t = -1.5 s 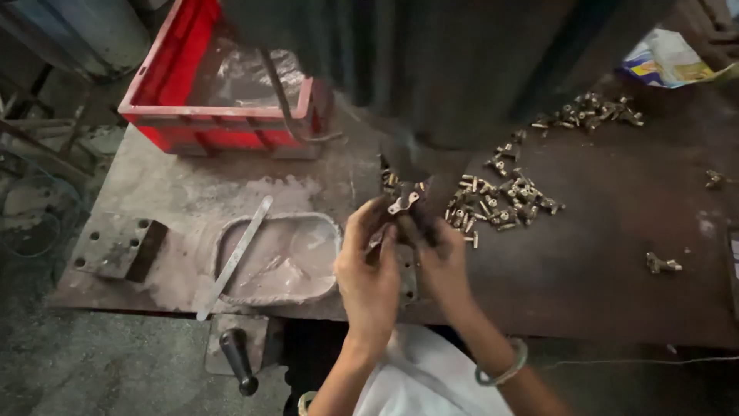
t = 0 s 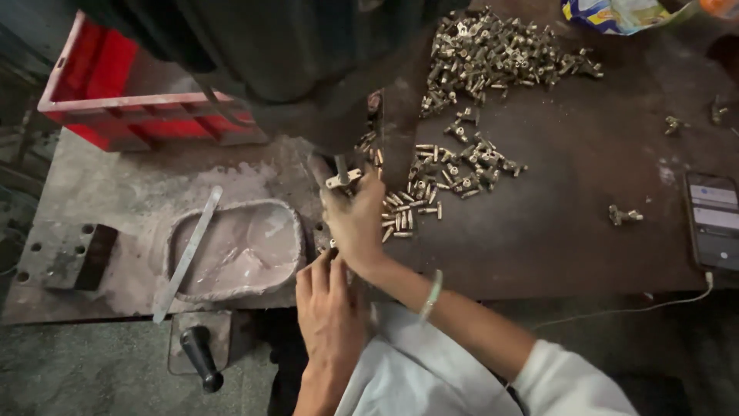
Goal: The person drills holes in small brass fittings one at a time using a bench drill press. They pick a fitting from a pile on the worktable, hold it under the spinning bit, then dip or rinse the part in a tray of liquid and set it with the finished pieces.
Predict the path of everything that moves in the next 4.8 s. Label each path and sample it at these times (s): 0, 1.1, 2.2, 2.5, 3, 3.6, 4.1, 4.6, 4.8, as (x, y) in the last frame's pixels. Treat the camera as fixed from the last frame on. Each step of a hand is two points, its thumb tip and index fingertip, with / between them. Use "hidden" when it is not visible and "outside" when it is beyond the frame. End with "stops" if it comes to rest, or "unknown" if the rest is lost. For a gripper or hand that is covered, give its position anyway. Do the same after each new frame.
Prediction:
brass rocker-shaped fitting: (343, 179) (342, 193) (347, 196) (344, 195) (346, 189) stops
small brass pin: hidden hidden hidden hidden hidden (297, 273) (336, 293) hidden hidden
left hand: (356, 283)/(342, 252) (407, 315)/(413, 297) (412, 271)/(412, 262) (421, 297)/(423, 273) (264, 284)/(266, 272) (280, 287)/(284, 276) (336, 309)/(328, 298) (328, 285)/(320, 271) (334, 289)/(331, 257)
right hand: (314, 178)/(330, 167) (316, 219)/(321, 218) (310, 207)/(317, 211) (306, 206)/(307, 210) (315, 184)/(321, 178) (312, 187)/(324, 202) (314, 187)/(330, 201) (317, 191)/(329, 197) (321, 191)/(341, 203)

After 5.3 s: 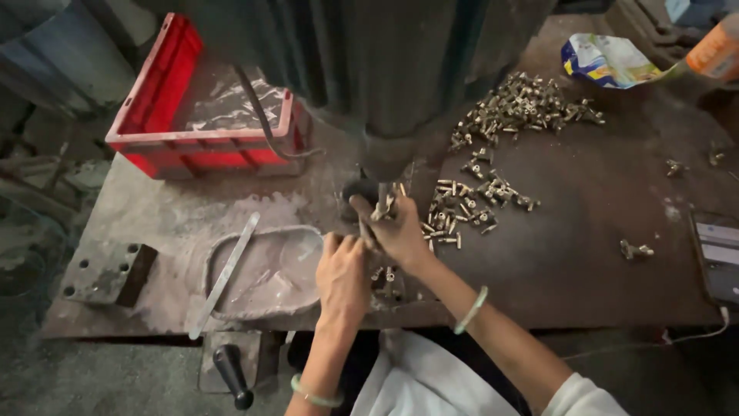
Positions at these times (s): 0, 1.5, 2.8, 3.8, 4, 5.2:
brass rocker-shaped fitting: (382, 207) (402, 276) hidden (433, 321) (417, 322) hidden
left hand: (368, 265)/(370, 248) (375, 266)/(373, 256) (380, 307)/(375, 289) (393, 335)/(384, 322) (398, 334)/(396, 310) (393, 318)/(388, 296)
right hand: (354, 205)/(365, 220) (405, 280)/(405, 256) (406, 305)/(404, 289) (445, 321)/(444, 312) (431, 313)/(424, 310) (452, 201)/(468, 174)

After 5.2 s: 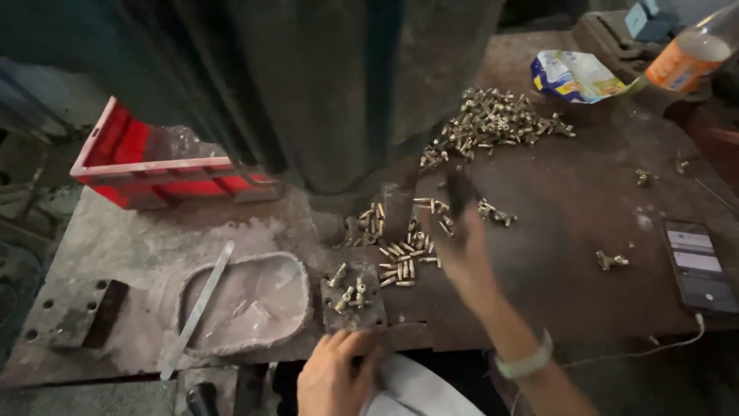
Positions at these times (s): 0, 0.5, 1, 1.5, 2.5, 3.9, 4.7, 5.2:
brass rocker-shaped fitting: (359, 292) (359, 292) (359, 292) (361, 297) (361, 226) (351, 238) (351, 234) (360, 234)
left hand: (374, 348)/(367, 325) (287, 193)/(268, 161) (319, 302)/(316, 278) (355, 324)/(342, 300) (314, 279)/(299, 253) (375, 309)/(367, 284) (347, 371)/(345, 348) (279, 328)/(282, 316)
right hand: (428, 223)/(442, 195) (406, 149)/(412, 135) (417, 238)/(430, 219) (384, 305)/(375, 291) (365, 249)/(357, 246) (358, 252)/(353, 242) (349, 253)/(340, 250) (358, 248)/(349, 241)

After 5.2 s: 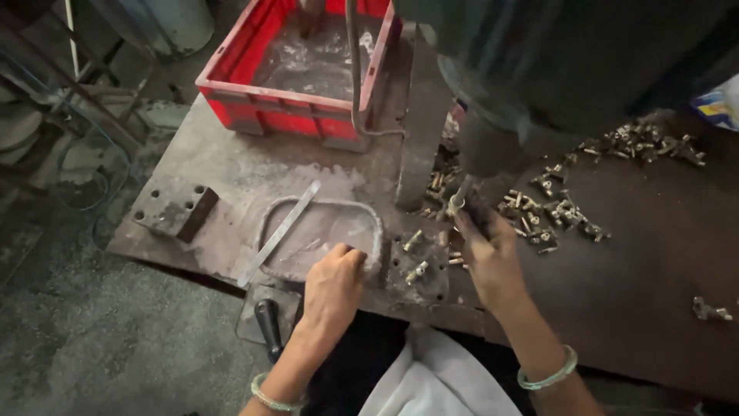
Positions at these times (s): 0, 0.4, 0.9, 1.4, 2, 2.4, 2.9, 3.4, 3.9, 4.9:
brass rocker-shaped fitting: (456, 203) (454, 204) (450, 206) (461, 203) (459, 205) (459, 208) (463, 206) (446, 247) (469, 255) (481, 310)
brass rocker-shaped fitting: (417, 272) (417, 272) (417, 272) (445, 259) (455, 268) (434, 253) stops
small brass pin: hidden (381, 268) (412, 283) hidden hidden hidden hidden hidden hidden hidden
metal gauge pin: (412, 240) (412, 240) (412, 240) (412, 240) (412, 240) (418, 240) (412, 250) hidden hidden (464, 319)
left hand: (358, 267)/(363, 258) (368, 275)/(370, 267) (405, 301)/(401, 287) (427, 291)/(426, 261) (437, 297)/(429, 274) (431, 266)/(427, 249) (419, 255)/(413, 232) (424, 248)/(431, 226) (422, 272)/(426, 243) (456, 331)/(446, 315)
right hand: (460, 214)/(452, 206) (459, 217)/(451, 204) (456, 219)/(448, 211) (467, 215)/(456, 208) (461, 215)/(450, 212) (463, 216)/(453, 210) (464, 221)/(455, 213) (460, 254)/(456, 233) (475, 271)/(487, 243) (502, 308)/(493, 299)

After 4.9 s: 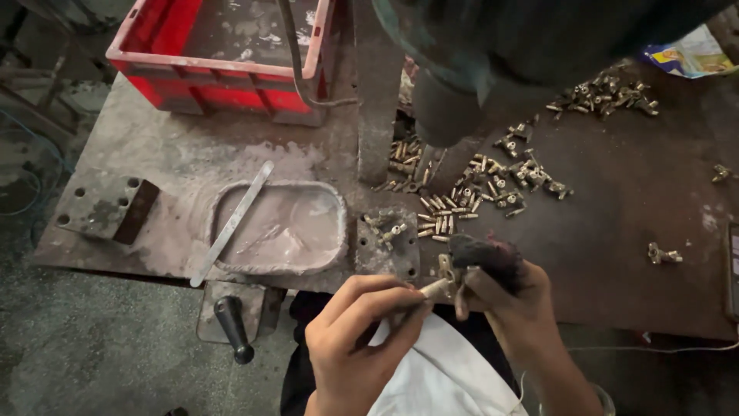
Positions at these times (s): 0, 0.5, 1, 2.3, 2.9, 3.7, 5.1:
brass rocker-shaped fitting: (450, 277) (450, 291) (447, 298) hidden (416, 172) (415, 172) (406, 171)
left hand: (423, 307)/(410, 292) (420, 312)/(398, 296) (413, 314)/(396, 301) (411, 232)/(406, 209) (414, 244)/(417, 222) (474, 301)/(467, 288) (519, 233)/(522, 224)
right hand: (471, 274)/(461, 265) (472, 292)/(466, 285) (468, 298)/(465, 294) (414, 237)/(412, 217) (419, 192)/(416, 191) (408, 179)/(430, 144) (389, 176)/(399, 161)

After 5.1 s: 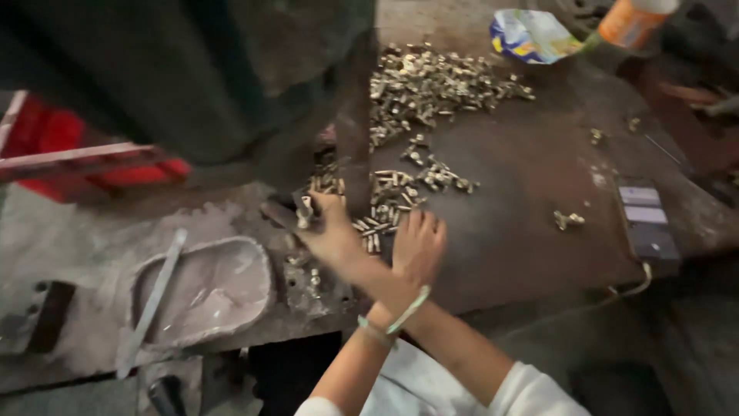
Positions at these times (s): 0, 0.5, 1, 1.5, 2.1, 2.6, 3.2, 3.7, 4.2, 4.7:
small brass pin: hidden hidden (252, 303) (294, 311) hidden hidden hidden hidden hidden hidden
left hand: (435, 238)/(436, 229) (225, 335)/(232, 304) (240, 309)/(241, 298) (297, 327)/(290, 317) (322, 301)/(305, 272) (302, 283)/(290, 248) (298, 287)/(298, 262) (306, 311)/(298, 290) (302, 318)/(292, 293) (301, 316)/(291, 292)
right hand: (290, 221)/(296, 205) (274, 204)/(291, 217) (270, 209)/(283, 213) (267, 212)/(280, 220) (262, 230)/(287, 236) (261, 223)/(264, 225) (282, 215)/(294, 217) (273, 202)/(281, 203) (274, 205)/(288, 215) (273, 208)/(290, 218)

